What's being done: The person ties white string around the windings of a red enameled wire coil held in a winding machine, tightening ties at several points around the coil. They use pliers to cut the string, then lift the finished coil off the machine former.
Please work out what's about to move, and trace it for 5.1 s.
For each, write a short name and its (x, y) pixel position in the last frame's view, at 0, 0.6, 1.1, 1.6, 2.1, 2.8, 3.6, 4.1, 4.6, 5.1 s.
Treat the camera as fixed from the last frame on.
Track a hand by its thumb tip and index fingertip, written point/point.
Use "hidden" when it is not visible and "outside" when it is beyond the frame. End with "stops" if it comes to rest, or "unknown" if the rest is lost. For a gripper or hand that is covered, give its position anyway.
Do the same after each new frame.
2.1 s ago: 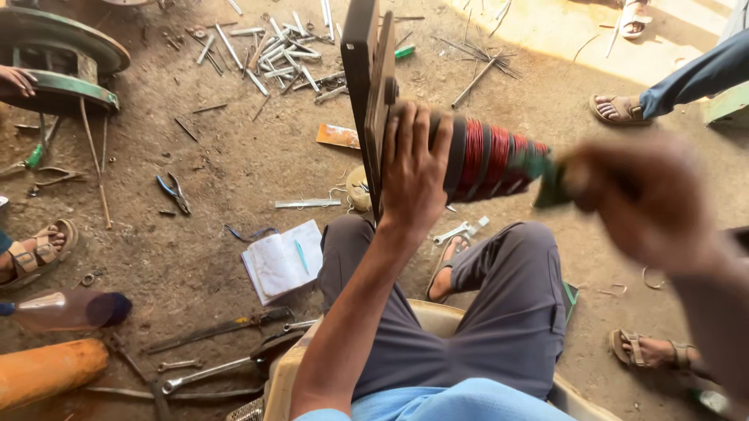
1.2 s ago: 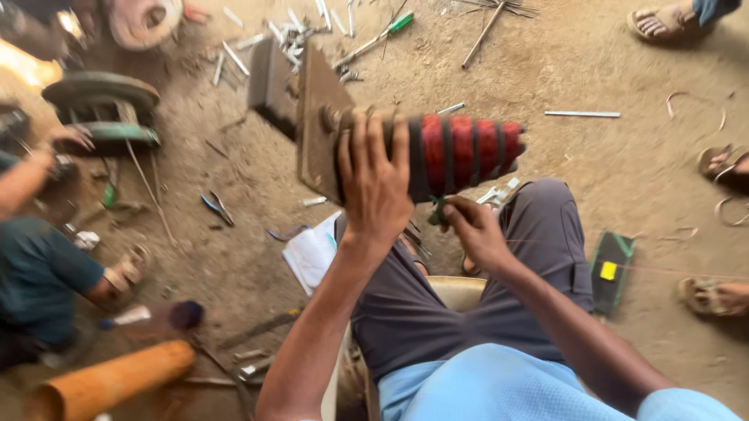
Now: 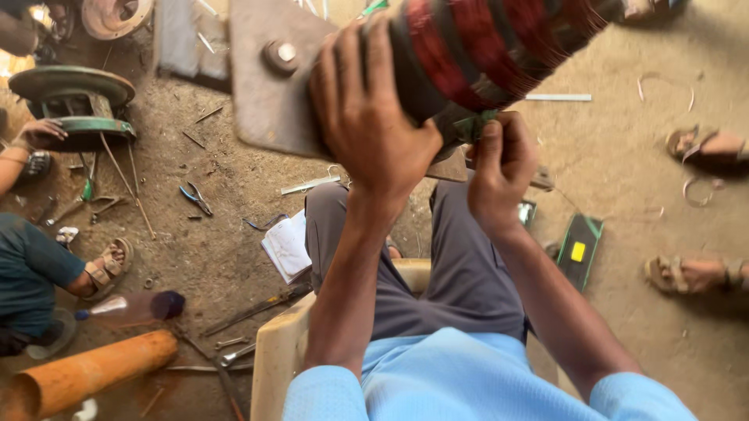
winding former with red wire coil: (421, 64) (373, 198) (366, 214) (368, 209) (375, 212) (355, 241) (372, 258) (375, 261) (381, 262) (374, 237)
small green cloth scrap: (480, 125) (386, 242) (456, 223) (454, 217) (494, 211) (510, 204) (535, 211) (434, 281) (427, 271) hidden
left hand: (425, 107)/(378, 20) (361, 222)/(300, 196) (358, 241)/(304, 207) (301, 180)/(309, 161) (366, 179)/(371, 183) (357, 215)/(369, 200) (379, 259)/(384, 248) (381, 261)/(387, 247) (378, 260)/(386, 243) (379, 234)/(386, 222)
right hand: (493, 122)/(482, 134) (385, 265)/(392, 255) (487, 267)/(475, 251) (506, 229)/(502, 221) (524, 216)/(522, 207) (556, 205)/(552, 210) (602, 223)/(597, 229) (507, 323)/(506, 317) (510, 300)/(512, 289) (397, 114)/(404, 111)

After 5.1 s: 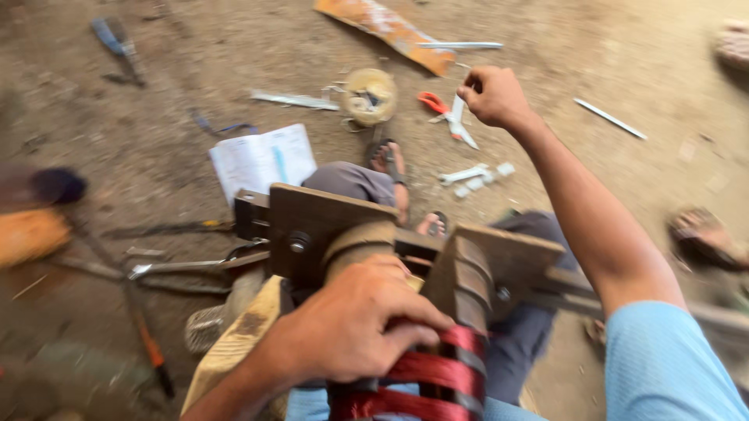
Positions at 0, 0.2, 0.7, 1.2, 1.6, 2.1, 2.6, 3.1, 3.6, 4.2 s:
winding former with red wire coil: (410, 322) (415, 288) (413, 258) (418, 283) (418, 337) (405, 358) (401, 310) (419, 267) (427, 309) (422, 374)
white string: (355, 111) (355, 111) (381, 96) (434, 52) (510, 143) (391, 211) (408, 158) (414, 151) (435, 154) (442, 237)
left hand: (431, 345)/(445, 329) (426, 310)/(441, 293) (426, 284)/(432, 265) (426, 287)/(439, 271) (431, 339)/(448, 324) (428, 352)/(444, 336) (430, 321)/(444, 307) (447, 276)/(455, 258) (442, 296)/(455, 283) (435, 367)/(451, 350)
right hand: (453, 89)/(461, 87) (405, 96)/(411, 94) (376, 87)/(389, 91) outside (618, 93)/(604, 98) (487, 204)/(476, 188) (398, 103)/(395, 99) (356, 118)/(359, 114) (470, 90)/(449, 82) (476, 291)/(458, 280)

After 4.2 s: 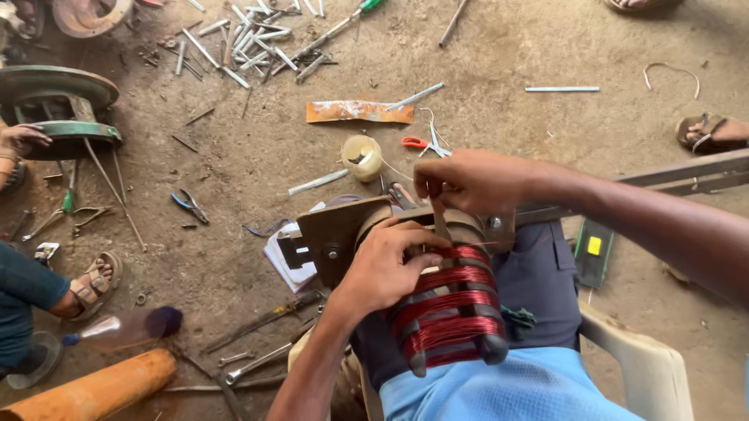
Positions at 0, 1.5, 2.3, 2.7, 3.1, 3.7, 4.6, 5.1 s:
winding former with red wire coil: (435, 278) (431, 263) (437, 271) stops
white string: (404, 175) (460, 163) (450, 241) (465, 242) (474, 224) (470, 227) (461, 233) (462, 238)
left hand: (439, 263)/(445, 247) (408, 267)/(420, 252) (432, 263)/(439, 249) (443, 263)/(452, 249) stops
right hand: (444, 200)/(427, 198) (433, 244)/(408, 237) (480, 232)/(467, 228) (485, 231)/(478, 225) (506, 217)/(484, 188) (490, 209)/(483, 216) (472, 225)/(470, 226) (475, 233)/(468, 228)

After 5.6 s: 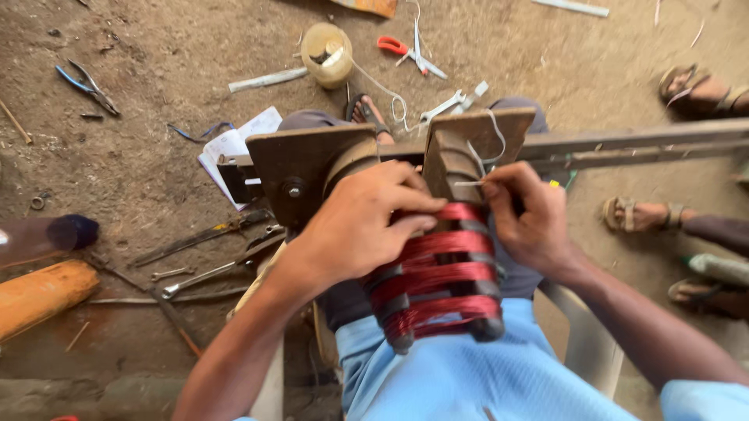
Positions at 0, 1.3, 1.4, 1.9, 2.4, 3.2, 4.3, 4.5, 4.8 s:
winding former with red wire coil: (424, 232) (423, 228) (421, 227) (414, 222) (415, 220) (417, 221) (422, 214) stops
white string: (477, 170) (435, 193) (437, 195) (420, 189) (418, 189) (452, 173) (424, 185) stops
left hand: (427, 227)/(437, 208) (425, 224)/(430, 218) (424, 211)/(431, 204) (404, 184)/(402, 174) (401, 201)/(409, 181) (402, 203)/(409, 193) (413, 191)/(414, 181) (411, 183)/(410, 170) (414, 187)/(412, 166)
right hand: (488, 188)/(490, 186) (433, 202)/(433, 213) (434, 202)/(429, 210) (433, 201)/(417, 184) (425, 187)/(415, 199) (472, 164)/(476, 160) (437, 183)/(429, 173) (434, 187)/(430, 187) (428, 175)/(428, 181)

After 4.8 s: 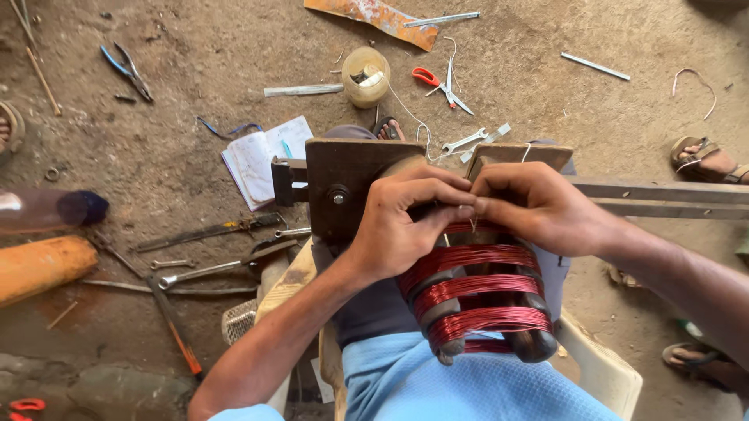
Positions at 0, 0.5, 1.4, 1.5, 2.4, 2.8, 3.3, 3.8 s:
winding former with red wire coil: (462, 246) (457, 262) (455, 246) (457, 244) (461, 245) (460, 248) (542, 174) (542, 174)
white string: (474, 219) (513, 199) (496, 177) (499, 175) (467, 211) (473, 205) (466, 222) (473, 237)
left hand: (466, 219)/(469, 199) (480, 234)/(481, 229) (467, 232)/(467, 228) (467, 215)/(471, 208) (455, 226)/(456, 219) (468, 230)/(462, 210) (443, 207)/(434, 206) (439, 204)/(435, 192)
right hand: (476, 209)/(472, 215) (505, 261)/(495, 241) (475, 232)/(462, 224) (469, 236)/(462, 228) (485, 225)/(481, 212) (479, 207)/(475, 214) (496, 248)/(491, 234) (537, 290)/(492, 251)

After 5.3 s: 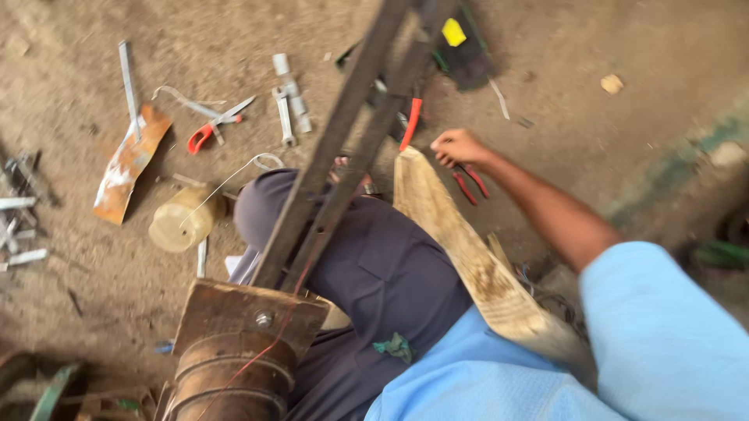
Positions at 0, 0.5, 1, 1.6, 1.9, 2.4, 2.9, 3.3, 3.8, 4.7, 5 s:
winding former with red wire coil: (240, 368) (240, 368) (240, 368) (240, 368) (240, 368) (240, 368) (240, 368) (240, 368) (240, 368) (291, 411) (299, 403)
white string: hidden (224, 384) (213, 405) outside outside outside outside outside outside outside outside
red-handled cutting pliers: (406, 117) (374, 118) (507, 43) (574, 86) (315, 331) (297, 360) (298, 344) (485, 253) (459, 324) outside outside
right hand: (423, 140)/(423, 144) (347, 98)/(351, 98) (488, 57)/(500, 61) (690, 79)/(564, 18) (378, 379)/(281, 366) (359, 380)/(251, 395) (365, 355)/(240, 379) (549, 309)/(444, 266) (467, 359)/(407, 317) outside outside

